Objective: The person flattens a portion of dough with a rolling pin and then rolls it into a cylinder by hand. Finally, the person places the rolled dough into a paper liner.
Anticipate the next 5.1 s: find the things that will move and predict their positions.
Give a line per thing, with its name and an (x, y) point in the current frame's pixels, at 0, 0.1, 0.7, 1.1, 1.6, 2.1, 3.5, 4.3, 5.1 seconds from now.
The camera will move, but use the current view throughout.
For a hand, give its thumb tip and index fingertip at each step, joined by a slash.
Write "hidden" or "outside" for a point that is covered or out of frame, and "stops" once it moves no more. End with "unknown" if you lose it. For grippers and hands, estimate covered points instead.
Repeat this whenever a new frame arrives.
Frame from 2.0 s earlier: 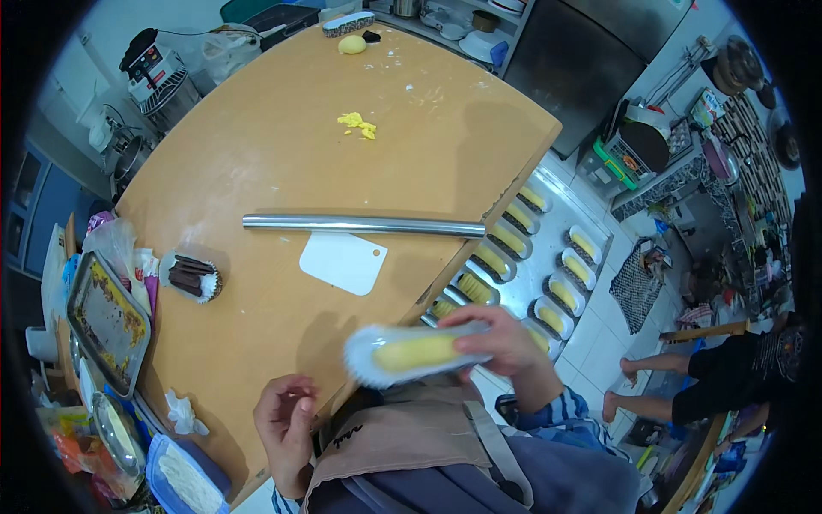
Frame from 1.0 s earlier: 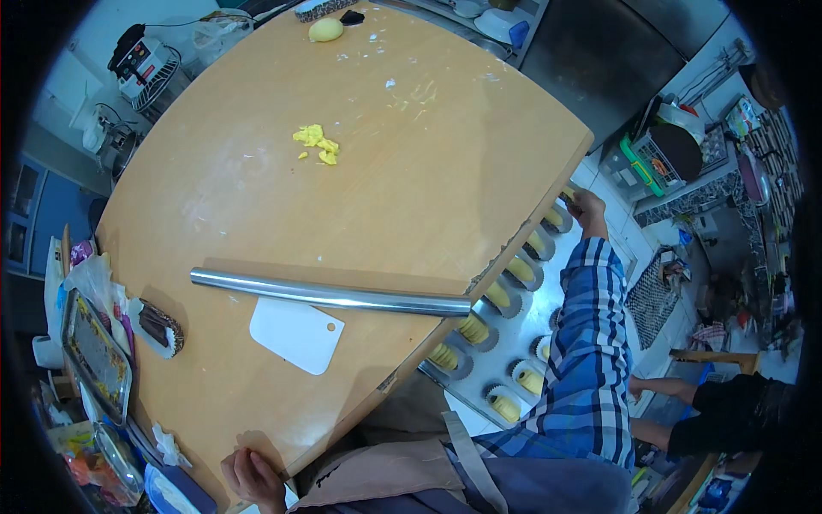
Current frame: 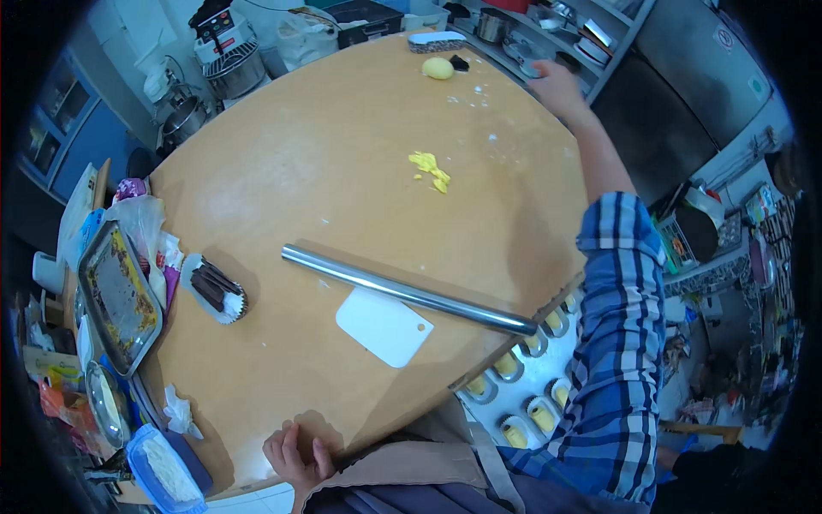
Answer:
pale yellow dough portion: (438, 68) (438, 68) (430, 52) (225, 283) (251, 432) stops
steel rolling pin: (408, 293) (408, 293) (408, 293) (408, 293) (400, 267) (269, 423) (289, 438) (288, 433) (257, 386)
left hand: (317, 441)/(292, 426) (320, 438)/(287, 423) (348, 443)/(307, 427) (344, 438)/(318, 426) (255, 469)/(249, 467) (216, 438)/(190, 414) (276, 458)/(253, 442) (283, 447)/(254, 422) (212, 357)/(196, 342)
right hand: (529, 80)/(530, 62) (477, 80)/(468, 68) (445, 73)/(436, 54) (295, 295)/(258, 287) (411, 282)/(407, 261) (304, 409)/(281, 399) (370, 409)/(352, 395) (349, 419)/(337, 377) (316, 368)/(301, 341)

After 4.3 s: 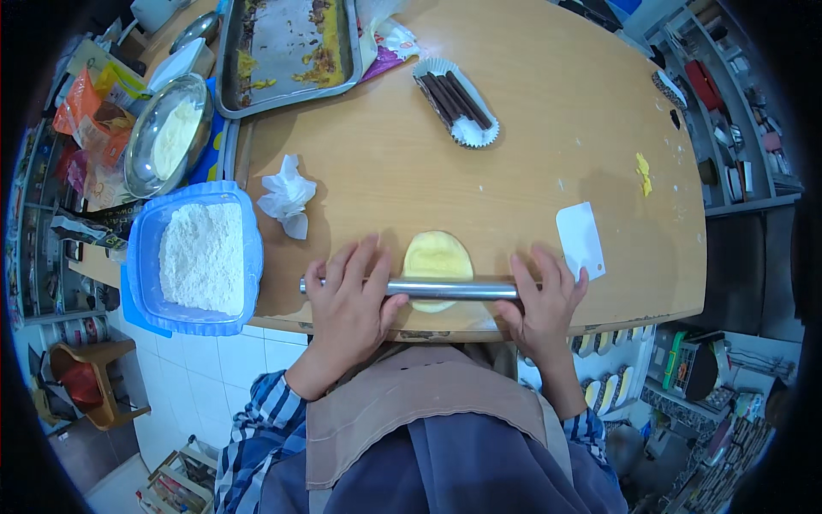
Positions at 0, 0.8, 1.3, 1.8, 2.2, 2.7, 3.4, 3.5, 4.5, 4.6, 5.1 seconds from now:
steel rolling pin: (439, 288) (454, 220) (457, 277) (472, 231) (451, 252) (419, 269) (611, 207) (612, 208) (616, 234) stops
left hand: (395, 299)/(389, 254) (394, 159)/(382, 133) (427, 232)/(408, 184) (450, 132)/(433, 120) (484, 202)/(479, 155) (417, 258)/(411, 210) (435, 222)/(428, 195) (436, 222)/(429, 199) (444, 235)/(442, 217) (438, 236)/(435, 212) (432, 264)/(436, 224)
right hand: (488, 308)/(511, 265) (497, 244)/(504, 212) (494, 311)/(505, 287) (502, 261)/(512, 234) (485, 307)/(494, 278) (478, 341)/(471, 313) (601, 280)/(616, 264) (605, 279)/(620, 263) (448, 243)/(449, 222) (450, 242)/(453, 221) (452, 265)/(448, 250)

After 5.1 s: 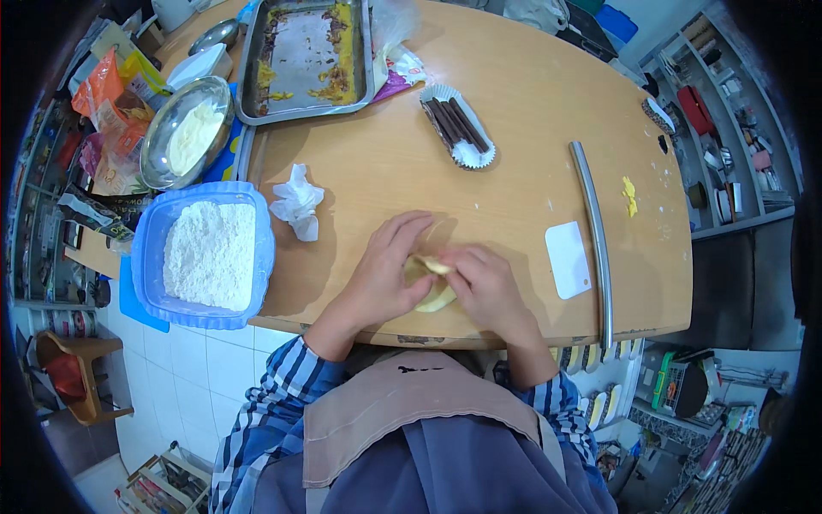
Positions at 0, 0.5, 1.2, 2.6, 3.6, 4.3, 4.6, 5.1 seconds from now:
pale yellow dough portion: (430, 279) (473, 336) (435, 268) (433, 261) (432, 269) (433, 280) (430, 286) (458, 298)
left hand: (429, 275)/(435, 238) (431, 331)/(449, 313) (424, 281)/(416, 258) (421, 266)/(417, 249) (403, 299)/(419, 287) (423, 279)/(421, 267) (418, 287)/(420, 259) (415, 285)/(433, 267)
right hand: (447, 277)/(445, 262) (501, 345)/(498, 332) (449, 263)/(452, 243) (439, 264)/(447, 247) (478, 281)/(471, 267) (448, 280)/(456, 262) (449, 292)/(449, 272) (495, 289)/(491, 276)

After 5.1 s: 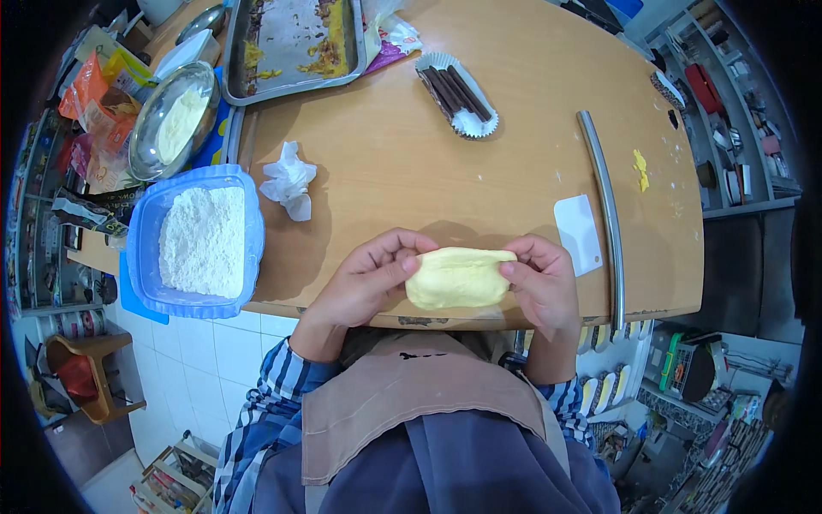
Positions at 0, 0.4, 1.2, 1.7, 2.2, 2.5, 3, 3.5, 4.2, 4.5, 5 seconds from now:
pale yellow dough portion: (459, 278) (454, 276) (445, 222) (450, 218) (455, 222) (451, 228) (443, 226) (445, 226) (445, 221) stops
left hand: (414, 263)/(434, 243) (406, 271)/(424, 258) (395, 241)/(390, 209) (417, 245)/(419, 232) (411, 250)/(421, 241) (393, 255)/(403, 250) (399, 265)/(399, 238) (425, 263)/(428, 251) (416, 254)/(415, 244) (416, 242)/(412, 237) (415, 237)/(409, 233)
right hand: (500, 266)/(496, 251) (503, 274)/(494, 252) (479, 244)/(478, 228) (484, 237)/(481, 226) (490, 241)/(490, 235) (485, 257)/(485, 249) (495, 252)/(497, 239) (474, 260)/(474, 243) (483, 235)/(484, 225) (472, 222)/(480, 218) (511, 228)/(521, 209)

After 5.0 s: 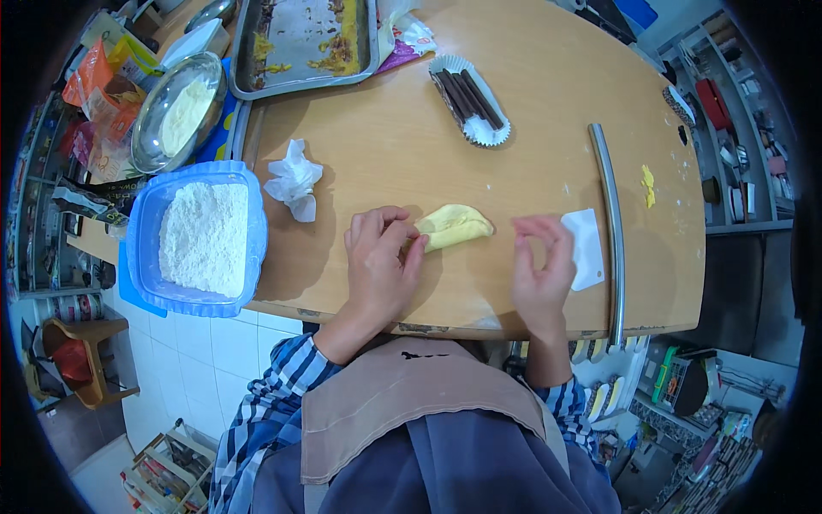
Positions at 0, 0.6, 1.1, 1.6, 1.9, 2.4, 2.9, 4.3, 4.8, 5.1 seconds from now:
pale yellow dough portion: (453, 226) (451, 226) (446, 228) (441, 228) (439, 227) (437, 227) (445, 221) (439, 228) stops
left hand: (419, 242)/(413, 238) (419, 243)/(408, 229) (411, 261)/(405, 252) (411, 257)/(412, 243) (412, 257)/(412, 241) (390, 255)/(397, 239) (385, 254)/(391, 242) (419, 265)/(422, 245) stops
right hand: (516, 239)/(528, 220) (504, 252)/(506, 210) (492, 243)/(484, 199) (474, 245)/(461, 205) (460, 247)/(451, 205) (441, 247)/(430, 206) (419, 255)/(406, 222) (447, 244)/(442, 216) (461, 243)/(449, 222) (462, 242)/(455, 223)

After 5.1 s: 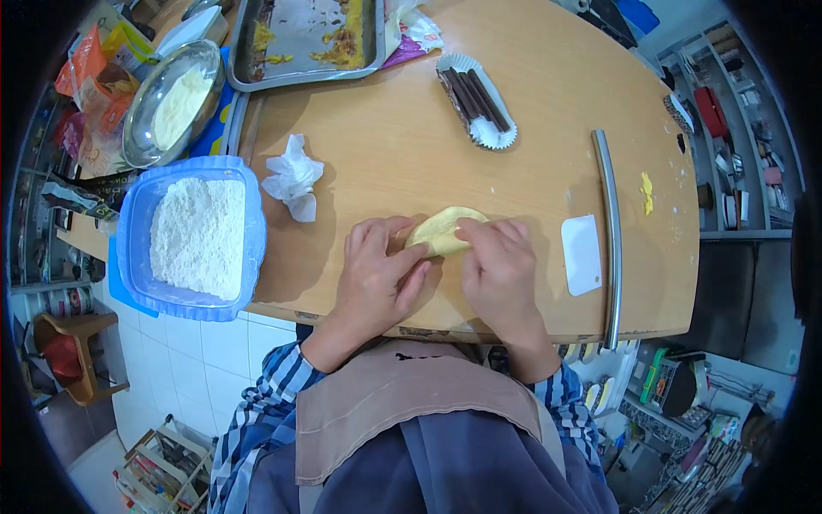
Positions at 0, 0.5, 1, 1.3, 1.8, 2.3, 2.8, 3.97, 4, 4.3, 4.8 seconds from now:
right hand: (466, 246)/(461, 227) (496, 246)/(486, 224) (508, 238)/(498, 217) (506, 237)/(497, 217) (491, 239)/(481, 217) (475, 237)/(465, 227) (469, 241)/(456, 225) (466, 236)/(456, 227) (467, 237)/(456, 228) (467, 239)/(459, 229) (465, 244)/(456, 234)

